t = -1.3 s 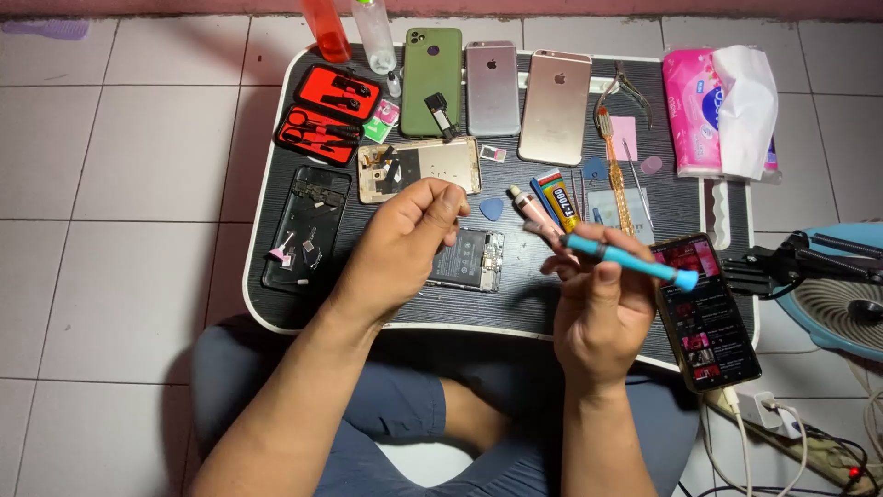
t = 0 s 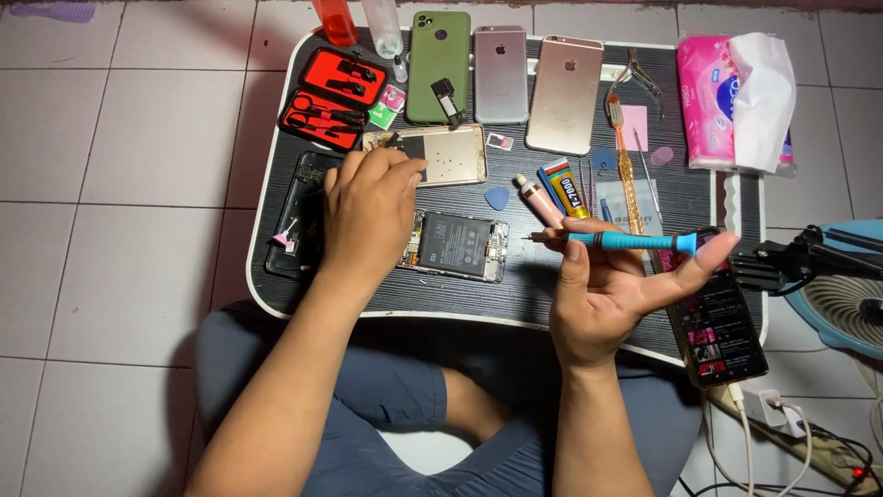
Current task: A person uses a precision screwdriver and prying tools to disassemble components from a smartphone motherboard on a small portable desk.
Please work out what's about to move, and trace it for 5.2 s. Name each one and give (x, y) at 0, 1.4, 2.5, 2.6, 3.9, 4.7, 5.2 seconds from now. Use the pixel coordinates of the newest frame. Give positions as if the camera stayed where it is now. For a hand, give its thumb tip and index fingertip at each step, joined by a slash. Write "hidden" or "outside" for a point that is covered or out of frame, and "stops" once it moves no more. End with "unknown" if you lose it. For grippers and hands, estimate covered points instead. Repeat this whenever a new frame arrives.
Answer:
blue precision screwdriver: (614, 240) (602, 239) (613, 241) (621, 237) (643, 262) (631, 250) (579, 245)
left hand: (409, 184)/(424, 166) (421, 193)/(433, 171) (435, 167)/(440, 143) (444, 163)/(446, 156) (534, 265)/(523, 258) (518, 278)/(495, 241) (488, 291)/(495, 251)
right hand: (582, 244)/(721, 247) (575, 245)/(696, 236) (583, 243)/(709, 240) (591, 241)/(720, 242) (605, 261)/(751, 262) (604, 252)/(731, 246) (559, 255)/(639, 229)

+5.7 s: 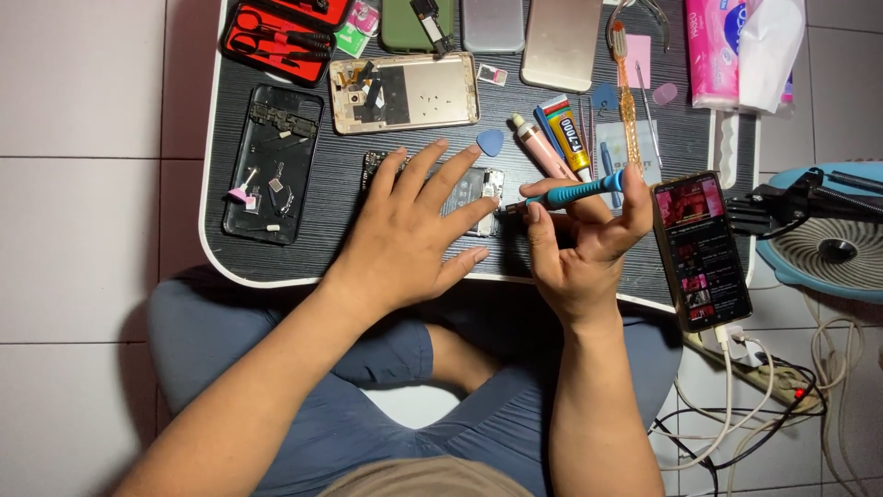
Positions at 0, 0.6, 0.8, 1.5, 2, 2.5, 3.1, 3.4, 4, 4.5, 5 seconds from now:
blue precision screwdriver: (566, 195) (544, 203) (527, 201) (507, 207) (497, 220) (502, 215) (516, 213) (516, 214) (535, 210) (574, 216) (604, 237)
opened smartphone with exposed battery and motherboard: (448, 193) (442, 198) (437, 198) (417, 206) (421, 202) (427, 191) (444, 188) (447, 189) (440, 195) (470, 213) (514, 206)
left hand: (485, 250)/(493, 201) (482, 252)/(487, 201) (477, 249)/(485, 202) (479, 255)/(484, 207) (474, 253)/(483, 204) (474, 250)/(484, 202) (477, 253)/(489, 207) (477, 252)/(488, 205) (480, 252)/(490, 200) (458, 239)/(470, 174) (493, 231)/(476, 139)
right hand: (541, 208)/(618, 175) (533, 214)/(589, 188) (539, 208)/(564, 185) (529, 219)/(535, 151) (514, 208)/(564, 205) (514, 208)/(566, 204) (556, 206)/(553, 202) (545, 213)/(553, 213) (542, 218)/(591, 227) (565, 232)/(581, 219) (585, 185)/(591, 165)

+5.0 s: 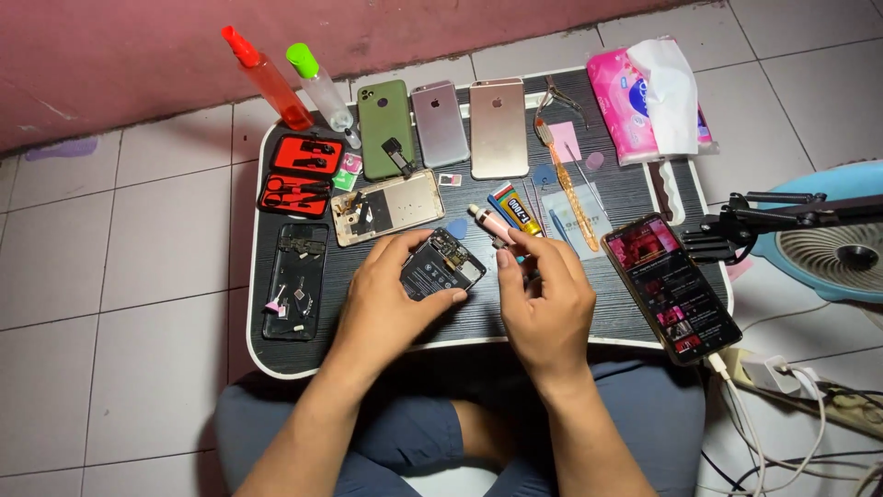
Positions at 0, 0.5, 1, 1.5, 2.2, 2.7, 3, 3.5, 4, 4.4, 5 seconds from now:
opened smartphone with exposed battery and motherboard: (435, 277) (473, 321) (468, 322) (471, 322) (464, 286) (483, 288) (478, 292) (456, 273) (452, 271) (457, 275) (453, 282)
left hand: (456, 299)/(431, 232) (473, 300)/(459, 256) (453, 290)/(458, 253) (440, 278)/(462, 251) (427, 276)/(451, 276) (448, 304)/(437, 242) (447, 312)/(448, 286) (449, 309)/(446, 292) (450, 308)/(444, 292) (447, 309)/(441, 295) (446, 317)/(439, 303)
right hand: (508, 250)/(511, 234) (499, 279)/(505, 236) (480, 292)/(489, 259) (482, 292)/(499, 249) (450, 347)/(519, 238) (501, 329)/(494, 269) (496, 335)/(487, 291) (466, 311)/(479, 298) (460, 310)/(462, 299) (568, 275)/(586, 247) (610, 285)/(625, 252)

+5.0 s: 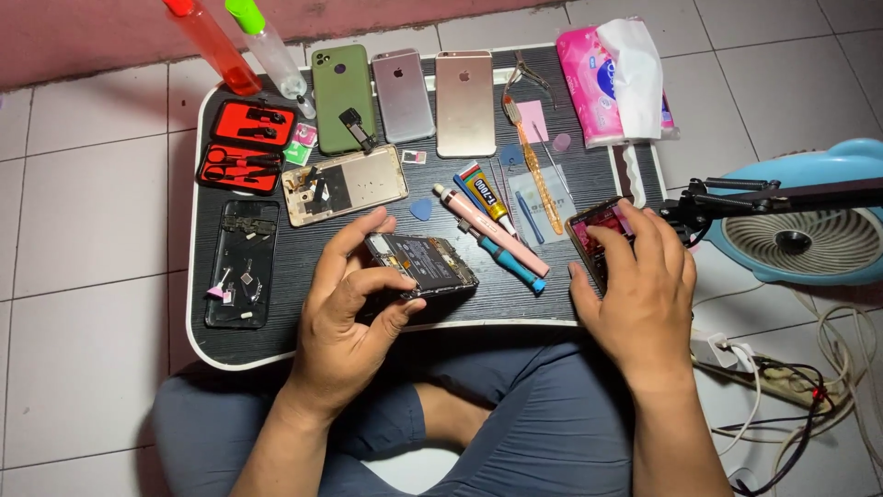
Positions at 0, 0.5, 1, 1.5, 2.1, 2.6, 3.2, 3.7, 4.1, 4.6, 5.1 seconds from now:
left hand: (415, 301)/(408, 286) (417, 302)/(410, 287) (413, 297)/(403, 282) (422, 308)/(414, 294) (427, 309)/(421, 292) (427, 309)/(424, 294) (427, 308)/(428, 293) (433, 308)/(433, 292) (439, 308)/(436, 294) (436, 307)/(434, 291) (431, 307)/(396, 264)
right hand: (579, 267)/(595, 234) outside unknown

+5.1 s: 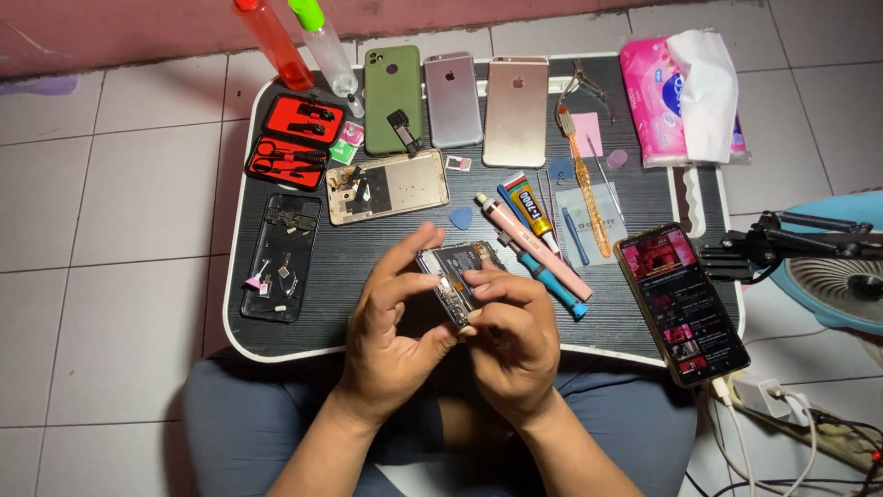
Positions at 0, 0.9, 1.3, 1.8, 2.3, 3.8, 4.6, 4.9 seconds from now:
opened smartphone with exposed battery and motherboard: (459, 276) (422, 263) (449, 271) (441, 277) (444, 278) (447, 273) (458, 281) (436, 264)
left hand: (462, 323)/(430, 276) (375, 270)/(390, 226) (389, 264)/(414, 222) (389, 264)/(411, 231) (397, 267)/(414, 237) (394, 260)/(413, 228) (408, 263)/(430, 254) (390, 245)/(406, 252)
right hand: (467, 318)/(475, 317) (406, 313)/(433, 288) (441, 312)/(484, 244) (432, 309)/(472, 252) (432, 312)/(473, 255) (439, 311)/(484, 247) (444, 311)/(499, 260) (419, 289)/(479, 245)

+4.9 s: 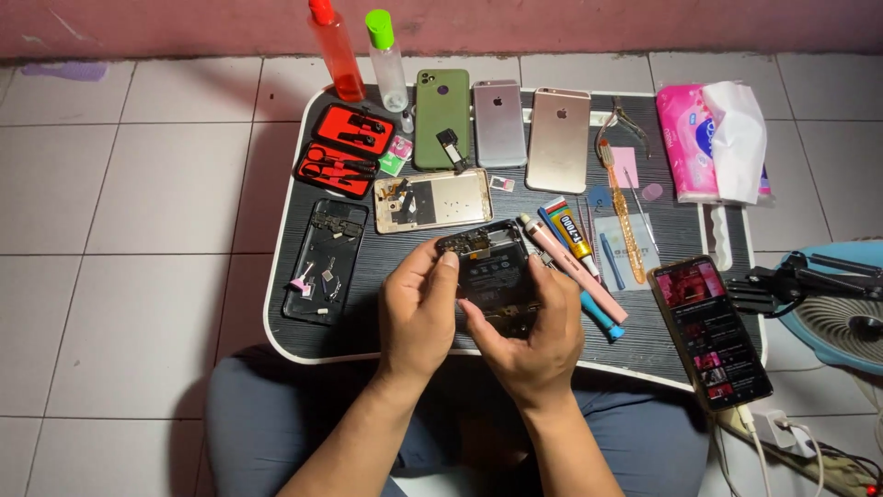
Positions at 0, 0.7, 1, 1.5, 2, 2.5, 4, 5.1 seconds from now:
opened smartphone with exposed battery and motherboard: (494, 279) (505, 287) (509, 291) (507, 288) (504, 283) (504, 278) (469, 319) (469, 325)
left hand: (453, 258)/(465, 266) (459, 270)/(470, 271) (464, 270)/(477, 250) (467, 271)/(483, 252) (467, 261)/(469, 246) (466, 253)/(469, 242) (483, 300)/(496, 258) (479, 312)/(491, 271)
right hand: (472, 302)/(539, 264) (479, 317)/(541, 259) (480, 323)/(539, 262) (481, 320)/(542, 261) (481, 310)/(539, 258) (481, 308)/(540, 255) (523, 290)/(520, 279) (524, 292)/(520, 284)

